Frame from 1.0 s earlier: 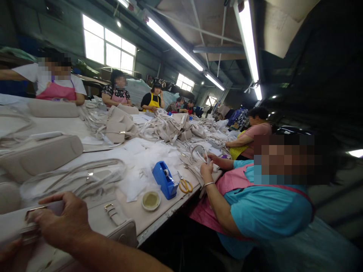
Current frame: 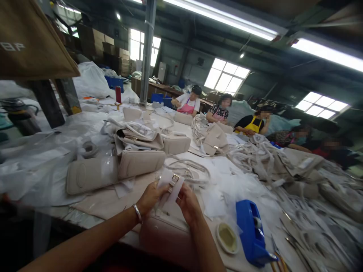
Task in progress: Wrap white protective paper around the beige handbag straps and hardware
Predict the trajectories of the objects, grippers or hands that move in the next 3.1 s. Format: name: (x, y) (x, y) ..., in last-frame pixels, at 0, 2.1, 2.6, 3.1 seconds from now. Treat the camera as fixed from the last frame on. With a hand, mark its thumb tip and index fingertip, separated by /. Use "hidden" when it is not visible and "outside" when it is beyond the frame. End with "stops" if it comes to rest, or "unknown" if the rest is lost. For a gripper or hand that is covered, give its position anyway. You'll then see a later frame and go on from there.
beige handbag with buckled strap: (167, 227) hidden hidden (188, 232)
white protective paper sheet: (169, 183) hidden hidden (188, 193)

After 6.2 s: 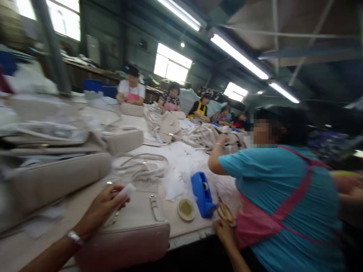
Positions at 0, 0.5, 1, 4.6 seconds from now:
beige handbag with buckled strap: (126, 230) (117, 232) (118, 227) (124, 225)
white protective paper sheet: (125, 193) (118, 189) (118, 186) (110, 191)
left hand: (128, 191)/(126, 189) (125, 188)/(122, 188) (119, 185)/(119, 185) (113, 196)/(110, 202)
right hand: (211, 214)/(211, 219) (129, 189)/(125, 189) (125, 184)/(133, 173) unknown

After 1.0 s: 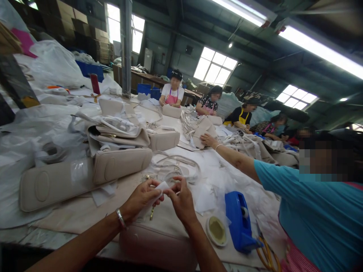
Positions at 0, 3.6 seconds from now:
white protective paper sheet: (161, 190) (152, 191)
left hand: (162, 190)/(161, 189) (155, 198)/(149, 200)

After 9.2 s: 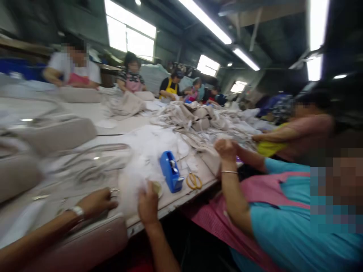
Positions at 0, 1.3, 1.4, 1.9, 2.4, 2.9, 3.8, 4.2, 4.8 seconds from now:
beige handbag with buckled strap: (77, 230) (63, 243) (64, 242) (59, 244) (54, 248) (52, 247) (54, 249) (51, 248) (47, 251)
white protective paper sheet: (135, 184) (125, 177) (125, 176) (126, 172) (122, 174) (115, 179) (120, 174) (123, 171) (122, 168)
left hand: (115, 207)/(111, 205) (119, 175)/(119, 184) (119, 175)/(117, 185) (118, 179)/(118, 180) (115, 180)/(121, 184) (109, 184)/(115, 190) (115, 178)/(125, 179) (122, 174)/(124, 179) (124, 170)/(128, 178)
right hand: (144, 191)/(146, 180) (118, 184)/(121, 173) (117, 183)/(120, 173) (121, 174)/(124, 168) (121, 177)/(131, 165) (116, 180)/(118, 179) (125, 168)/(133, 160) (125, 168)/(132, 160) (123, 171)/(121, 173)

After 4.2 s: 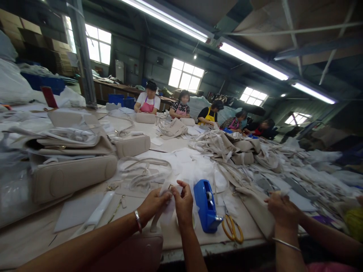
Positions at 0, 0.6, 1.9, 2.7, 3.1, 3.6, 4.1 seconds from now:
beige handbag with buckled strap: (120, 238) (119, 239) (120, 227) (136, 220) (134, 222) (134, 227) (128, 230)
white protective paper sheet: (172, 190) (173, 188) (179, 192) (176, 198) (175, 200) stops
left hand: (174, 194)/(171, 198) (175, 190)/(174, 199) (172, 204)/(181, 196) (181, 201)/(177, 207) stops
right hand: (174, 188)/(178, 182) (174, 191)/(171, 192) (182, 196)/(181, 198) (185, 198)/(183, 202) (220, 207)/(222, 216) (222, 212)/(221, 215) (220, 233)/(221, 238)

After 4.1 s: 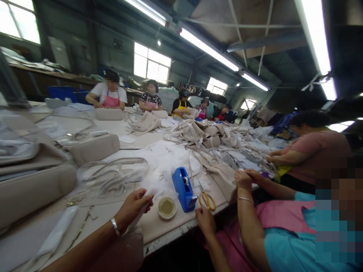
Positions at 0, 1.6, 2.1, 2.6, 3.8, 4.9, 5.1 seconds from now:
beige handbag with buckled strap: (96, 238) (94, 226) (77, 258) (85, 263) (84, 258) (83, 255) (86, 258)
white protective paper sheet: (149, 194) (144, 186) (139, 190) (142, 203) (137, 197) (138, 197) (141, 193)
right hand: (195, 207)/(196, 210) (147, 189)/(154, 180) (148, 187)/(145, 184) (149, 183)/(150, 181) (196, 190)/(197, 193) (194, 206)/(195, 209) (183, 205)/(182, 206)

